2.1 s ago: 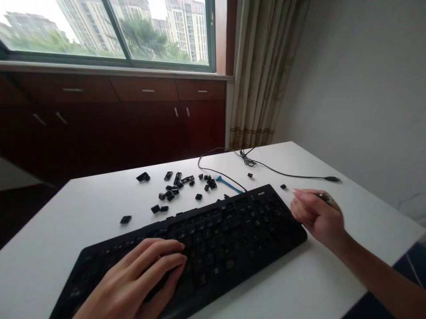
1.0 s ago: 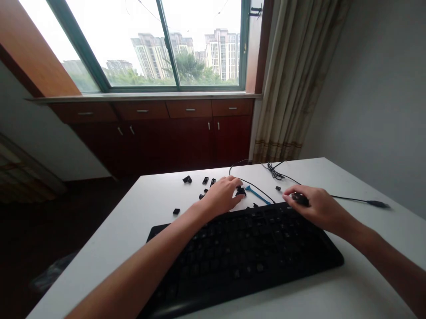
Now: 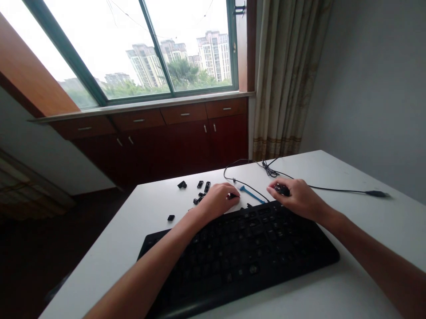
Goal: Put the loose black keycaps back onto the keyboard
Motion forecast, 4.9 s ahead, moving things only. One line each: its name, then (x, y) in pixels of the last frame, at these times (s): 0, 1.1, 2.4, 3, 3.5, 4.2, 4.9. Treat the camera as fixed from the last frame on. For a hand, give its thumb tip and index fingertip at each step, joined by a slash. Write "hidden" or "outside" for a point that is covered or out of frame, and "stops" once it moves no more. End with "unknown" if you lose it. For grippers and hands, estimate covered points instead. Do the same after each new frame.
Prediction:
black-handled screwdriver: (282, 189) (273, 209) (277, 211) (277, 214) (274, 216) (271, 250) (287, 287)
small black keycap: (232, 195) (250, 200) (255, 203) (254, 205) (258, 206) (248, 240) (257, 268)
left hand: (239, 199)/(242, 199) (248, 194)/(255, 195) (249, 205)/(254, 199) (251, 202)/(255, 205) (254, 207)/(258, 204) (159, 214)/(164, 208) (160, 217)/(167, 213)
right hand: (270, 190)/(270, 192) (255, 211)/(252, 194) (261, 210)/(258, 198) (261, 212)/(256, 200) (260, 214)/(254, 202) (266, 244)/(247, 242) (275, 275)/(259, 276)

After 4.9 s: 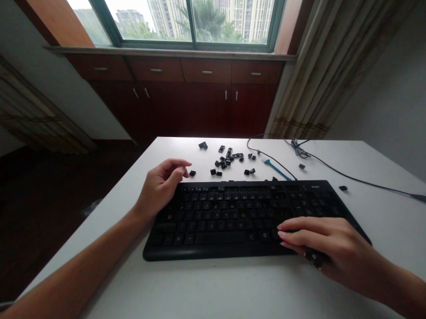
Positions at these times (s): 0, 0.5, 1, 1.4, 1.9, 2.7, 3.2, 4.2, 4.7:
black-handled screwdriver: (315, 257) (315, 260) (319, 254) (318, 257) (317, 260) (317, 259) (291, 241) (243, 208) (248, 210)
small black keycap: hidden hidden hidden hidden hidden hidden (198, 220) (209, 202) (226, 204)
left hand: (184, 167)/(190, 166) (200, 186)/(209, 183) (219, 224)/(236, 221) (219, 223)/(236, 220) (220, 222)/(236, 219) (219, 223)/(234, 221) (216, 213)/(232, 211) (197, 183)/(217, 180) (223, 208)/(234, 196)
right hand: (301, 244)/(284, 241) (303, 243)/(284, 241) (300, 242)/(286, 238) (300, 244)/(284, 240) (300, 245)/(284, 243) (301, 245)/(285, 241) (335, 212)/(363, 251) (227, 210)/(218, 199) (242, 205)/(233, 205)

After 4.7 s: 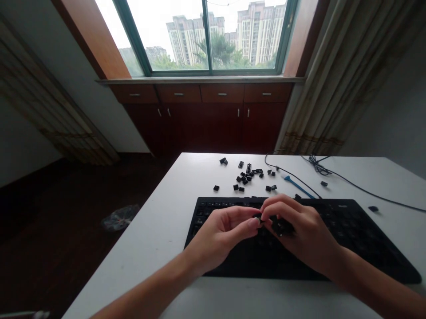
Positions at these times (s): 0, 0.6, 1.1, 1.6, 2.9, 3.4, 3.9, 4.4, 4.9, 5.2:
black-handled screwdriver: (282, 227) (286, 238) (283, 241) (320, 274) (379, 237) (372, 255) (296, 184) (291, 183) (273, 170) (264, 168)
small black keycap: (259, 220) (259, 223) (252, 228) (284, 253) hidden hidden hidden hidden hidden hidden
small black keycap: (268, 189) (268, 189) (268, 189) (268, 189) (268, 189) (268, 189) (268, 189) (266, 185) (238, 174) (229, 170)
left hand: (260, 223)/(266, 212) (259, 230)/(260, 218) (257, 235)/(257, 225) (257, 236)/(265, 227) (254, 232)/(260, 230) (241, 207)/(244, 201) (244, 185)/(249, 182) (271, 190)/(273, 188) (242, 178)/(242, 174) (234, 172)/(234, 170)
right hand: (273, 221)/(266, 221) (267, 236)/(259, 218) (257, 239)/(258, 228) (298, 260)/(287, 249) (327, 222)/(360, 268) (302, 226)/(339, 275) (282, 190)/(279, 184) (281, 189)/(278, 184) (265, 174)/(263, 169) (259, 171)/(256, 169)

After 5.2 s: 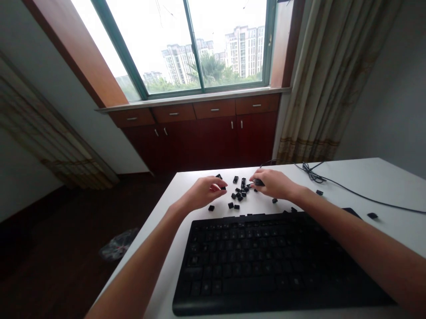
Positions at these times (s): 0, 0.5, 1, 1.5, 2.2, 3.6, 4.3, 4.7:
black-handled screwdriver: (258, 182) (245, 180) (245, 180) (250, 177) (274, 185) (363, 245) (364, 268) (363, 279)
long black keycap: (244, 183) (244, 182) (243, 182) (243, 182) (258, 184) (309, 236) (311, 254) (311, 260)
wide black keycap: (236, 179) (236, 179) hidden hidden hidden (229, 184) (223, 209) (231, 217)
left hand: (228, 191)/(228, 188) (228, 192)/(229, 190) (230, 193)/(231, 190) (239, 191)/(242, 189) (250, 184)/(254, 183) (236, 185)/(240, 184) (231, 201)/(235, 194) (307, 272)/(306, 254)
right hand: (254, 186)/(251, 183) (251, 182)/(233, 182) (244, 188)/(234, 180) (248, 184)/(244, 183) (262, 189)/(264, 182) (333, 245)/(321, 238) (337, 265)/(322, 258) (339, 270)/(324, 270)

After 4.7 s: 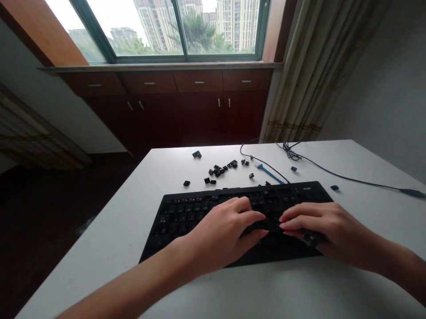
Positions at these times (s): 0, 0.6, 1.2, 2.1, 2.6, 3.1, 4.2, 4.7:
black-handled screwdriver: (313, 237) (341, 196) (280, 194) (251, 211) (263, 209) (260, 204) (299, 202) (297, 206)
wide black keycap: (199, 190) (212, 202) (217, 199) (234, 200) (239, 201) (236, 199) (268, 197) (268, 199)
left hand: (266, 235)/(269, 220) (216, 198)/(228, 187) (211, 193)/(225, 186) (226, 201)/(233, 194) (227, 201)/(233, 195) (234, 217)/(233, 196) (216, 194)/(220, 187) (216, 194)/(221, 188)
right hand: (296, 231)/(282, 233) (302, 187)/(339, 232) (252, 193)/(255, 196) (234, 210)/(231, 196) (246, 206)/(234, 196) (236, 206)/(232, 184) (282, 204)/(274, 200) (281, 207)/(276, 206)

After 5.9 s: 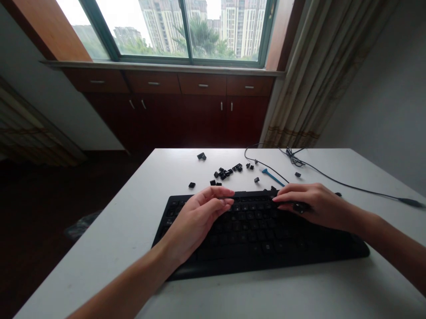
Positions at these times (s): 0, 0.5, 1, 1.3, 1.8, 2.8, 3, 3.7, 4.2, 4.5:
black-handled screwdriver: (301, 207) (304, 204) (303, 208) (304, 204) (301, 205) (301, 187) (275, 219) (273, 214) (271, 226) (289, 226)
small black keycap: hidden hidden hidden hidden hidden (229, 202) (246, 211) (241, 206) (242, 215) (258, 212)
left hand: (227, 201)/(233, 193) (228, 200)/(232, 193) (227, 200)/(233, 194) (227, 199)/(232, 194) (227, 200)/(232, 194) (239, 206)/(243, 195) (245, 212)/(248, 201) (240, 204)/(253, 201) (240, 205)/(249, 223) (239, 203)/(257, 217)
right hand: (287, 208)/(273, 203) (289, 208)/(276, 205) (290, 208)/(275, 207) (288, 207)/(276, 203) (288, 210)/(276, 205) (271, 181)/(283, 198) (256, 217)/(246, 207) (254, 212)/(242, 203) (249, 225)/(241, 208) (265, 223)/(255, 208)

